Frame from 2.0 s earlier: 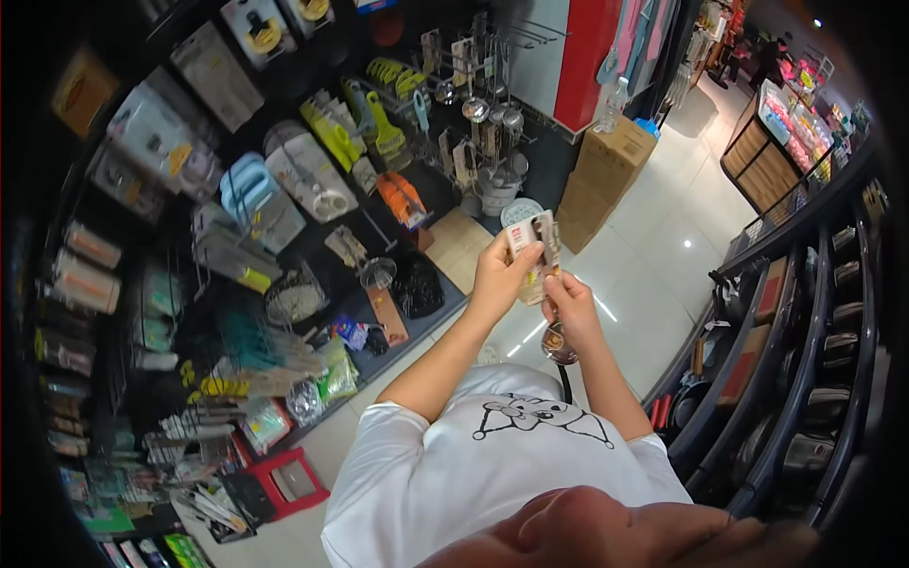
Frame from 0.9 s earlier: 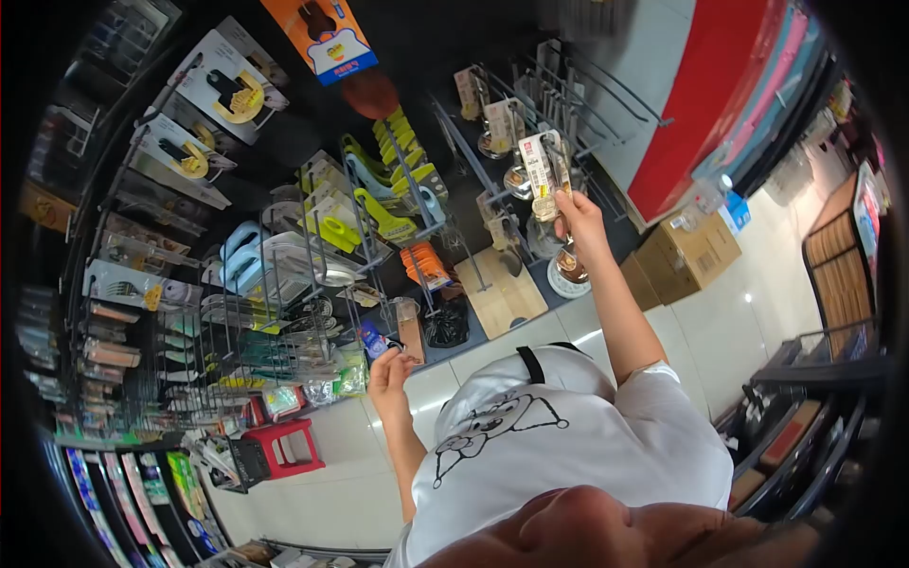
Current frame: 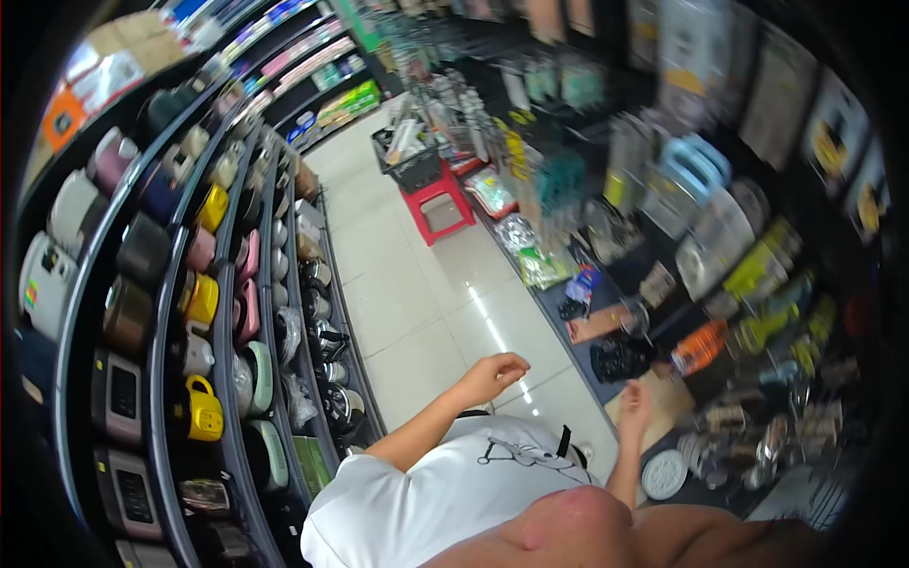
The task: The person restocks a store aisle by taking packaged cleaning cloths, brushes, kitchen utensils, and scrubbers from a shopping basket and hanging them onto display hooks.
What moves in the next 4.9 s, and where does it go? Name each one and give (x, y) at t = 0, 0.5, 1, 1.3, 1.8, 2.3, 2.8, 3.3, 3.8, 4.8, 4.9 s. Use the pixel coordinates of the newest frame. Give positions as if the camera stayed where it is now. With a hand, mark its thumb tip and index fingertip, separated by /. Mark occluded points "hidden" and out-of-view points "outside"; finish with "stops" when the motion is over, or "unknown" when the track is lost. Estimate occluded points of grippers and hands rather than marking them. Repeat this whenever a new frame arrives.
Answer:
pot brush with mint-green handle: hidden hidden (399, 150) (399, 150) (399, 150) (401, 145) (399, 134) (381, 111) (367, 131) (362, 73) (369, 59)
left hand: (521, 374)/(526, 369) (350, 325)/(352, 322) (367, 223)/(368, 221) (378, 168)/(379, 167) (394, 138)/(389, 133) (397, 138)/(397, 140) (396, 128)/(395, 127) (367, 103)/(374, 101) (350, 118)/(354, 120) (303, 132)/(305, 132) (307, 127)/(309, 127)
right hand: (626, 392)/(629, 384) (534, 373)/(536, 372) (534, 295)/(533, 298) (475, 190)/(476, 193) (493, 225)/(494, 228) (464, 156)/(467, 157) (443, 195)/(446, 200) (433, 182)/(434, 188) (361, 108)/(362, 110) (352, 61)/(356, 60) (358, 48)/(362, 47)

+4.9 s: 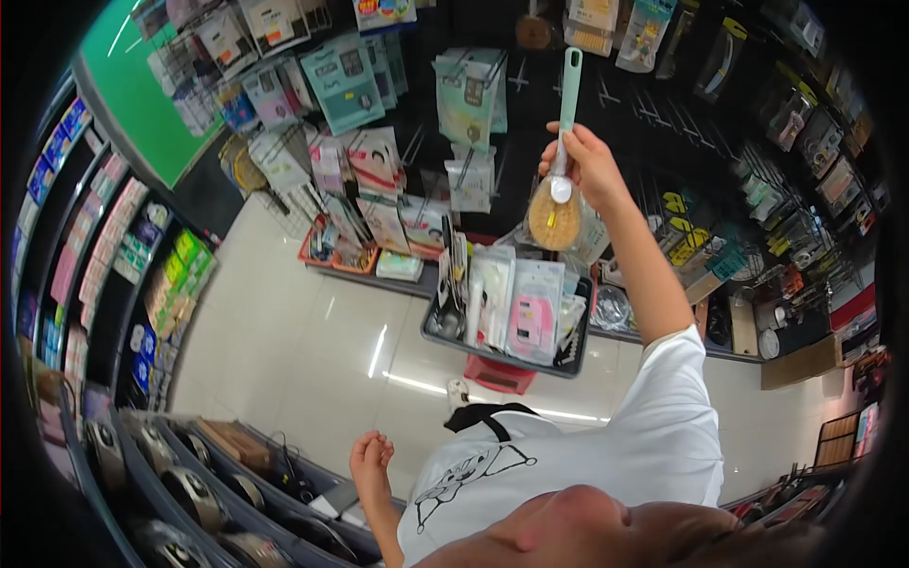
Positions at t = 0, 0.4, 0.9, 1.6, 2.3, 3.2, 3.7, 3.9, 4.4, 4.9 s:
pot brush with mint-green handle: (562, 168) (529, 41) (536, 28) (549, 31) (523, 26) stops
pink scrubber packet: (534, 312) (534, 312) (534, 312) (534, 312) (534, 312) (534, 312) (534, 312) (534, 312) (532, 307) (541, 282)
left hand: (375, 440)/(376, 435) (303, 357)/(304, 353) (309, 266)/(313, 265) (291, 243)/(295, 241) (309, 233)/(314, 233) (425, 311)/(430, 313) (416, 311)/(420, 312) (417, 306)/(421, 308) (423, 305)/(427, 309) (417, 308)/(421, 305)
right hand: (566, 132)/(550, 128) (518, 3)/(513, 11) outside outside outside (548, 318)/(567, 306) (550, 329)/(570, 310) (552, 337)/(566, 325) (544, 325)/(560, 313) (554, 300)/(561, 298)

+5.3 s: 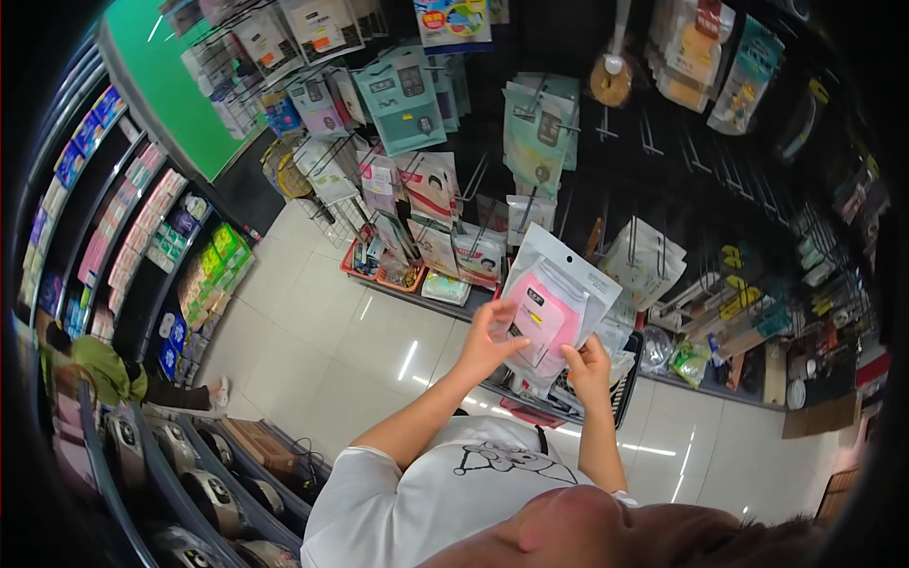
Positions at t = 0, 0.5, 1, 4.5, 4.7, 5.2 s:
pink scrubber packet: (551, 307) (494, 232) (348, 36) (369, 21) stops
white cloth packet with orange label: hidden hidden (534, 334) (613, 313) (615, 311) (564, 313)
left hand: (526, 344)/(507, 302) (443, 251)/(442, 232) (313, 38)/(319, 36) (303, 344)/(268, 290) (488, 238)/(482, 209) (541, 305)/(541, 282)
right hand: (562, 348)/(565, 331) (533, 314)/(534, 302) (472, 319)/(473, 314) (623, 350)/(620, 346) (624, 351)/(620, 345) (580, 356)/(579, 364)

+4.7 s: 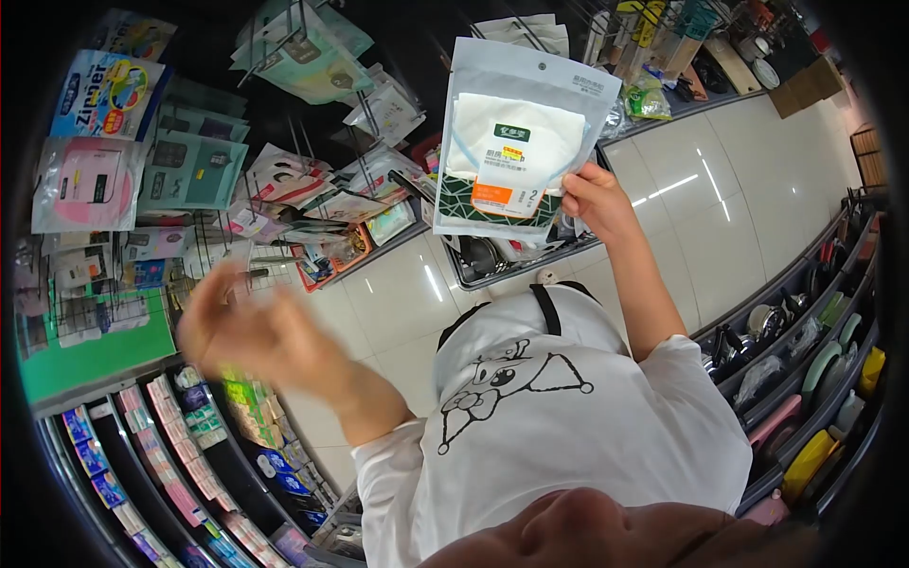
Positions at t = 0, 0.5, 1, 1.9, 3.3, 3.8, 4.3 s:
white cloth packet with orange label: (518, 145) (464, 204) (270, 281) (169, 354) (143, 367) (105, 344) (84, 316)
left hand: (269, 288)/(225, 286) (426, 226)/(407, 200) (243, 301)/(234, 288) (158, 363)/(156, 354) (138, 384)/(133, 374) (99, 357)/(96, 355) (74, 335)/(73, 331)
right hand: (567, 177)/(557, 174) (523, 223)/(529, 230) (475, 222)/(468, 218) (318, 306)/(318, 305) (275, 327)/(277, 326) (247, 319)/(249, 319) (244, 310)/(246, 310)

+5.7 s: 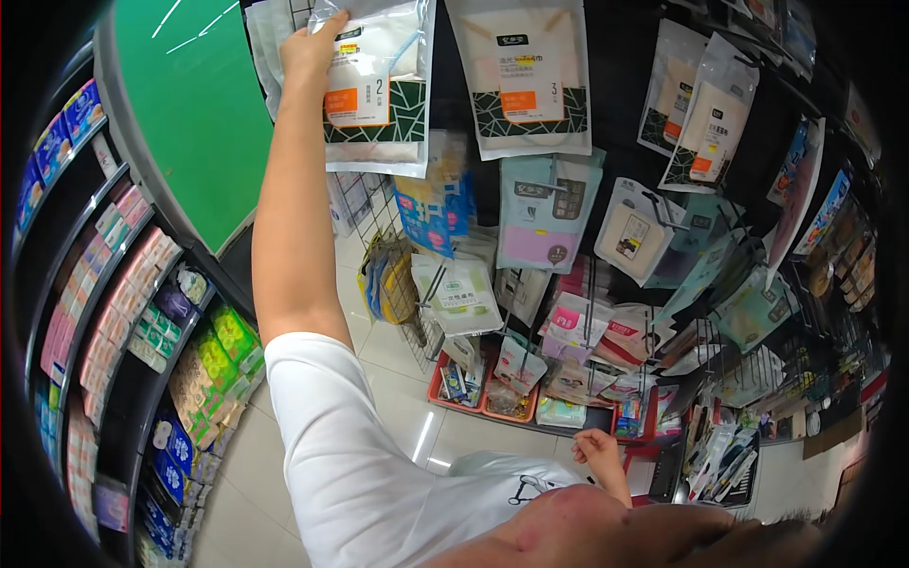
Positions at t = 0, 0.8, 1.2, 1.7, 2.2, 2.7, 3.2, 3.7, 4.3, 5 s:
white cloth packet with orange label: (369, 78) (378, 78) (394, 68) (409, 72) stops
carded white rice paddle: hidden hidden hidden hidden (713, 461) (713, 461) (713, 461) (713, 461) (783, 460) (720, 438)
small carded kitchen utensil: hidden hidden hidden hidden (768, 466) (766, 462) (758, 458) (756, 461) (747, 466) (738, 472)
left hand: (345, 15)/(337, 27) (358, 14)/(338, 32) (374, 17)/(336, 43) (456, 163)/(420, 143) (616, 456)/(616, 453) (685, 493)/(685, 490) (691, 498)/(690, 495) (697, 500)/(697, 496) (747, 481)/(739, 484) (754, 446)/(751, 429)
right hand: (580, 439)/(576, 439) (576, 441)/(572, 441) (583, 443)/(579, 441) (597, 453)/(593, 453) (682, 474)/(681, 472) (740, 472)/(748, 472) (745, 466)/(749, 468) (749, 466)/(755, 466) (789, 474)/(792, 465) (752, 485)/(754, 463)

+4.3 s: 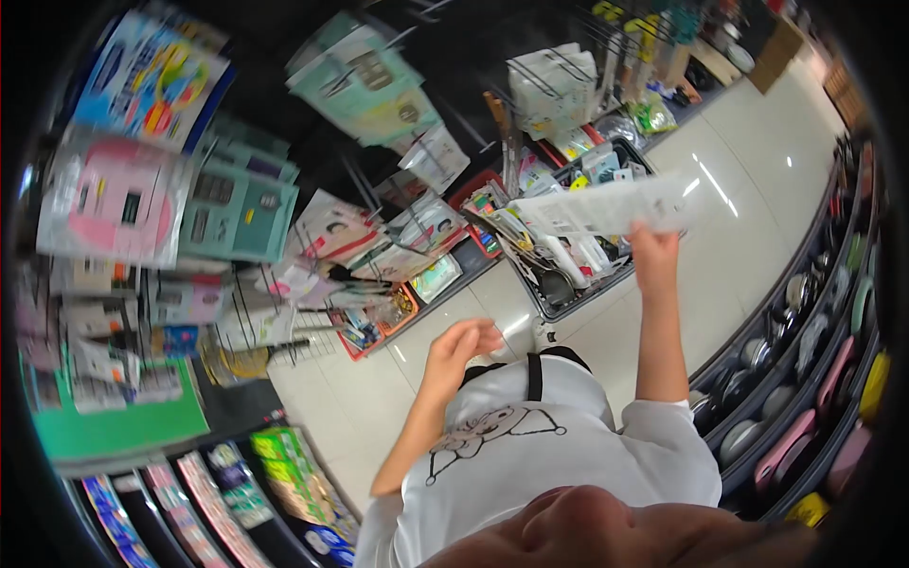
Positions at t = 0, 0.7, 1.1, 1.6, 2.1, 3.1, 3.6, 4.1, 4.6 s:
carded white rice paddle: (604, 207) (397, 299) (395, 303) (499, 348) (611, 350) (830, 211) (813, 106) (783, 46) (764, 28)
left hand: (471, 331)/(488, 324) (359, 334)/(360, 303) (351, 348)/(341, 313) (428, 388)/(424, 344) (557, 393)/(552, 354) (845, 181)/(842, 177) (820, 68)/(816, 65) unknown
right hand: (633, 226)/(635, 203) (458, 350)/(442, 314) (448, 360)/(439, 343) (558, 342)/(559, 328) (691, 373)/(685, 349) (838, 224)/(834, 207) (832, 132)/(826, 126) (806, 56)/(803, 58) (788, 33)/(783, 33)

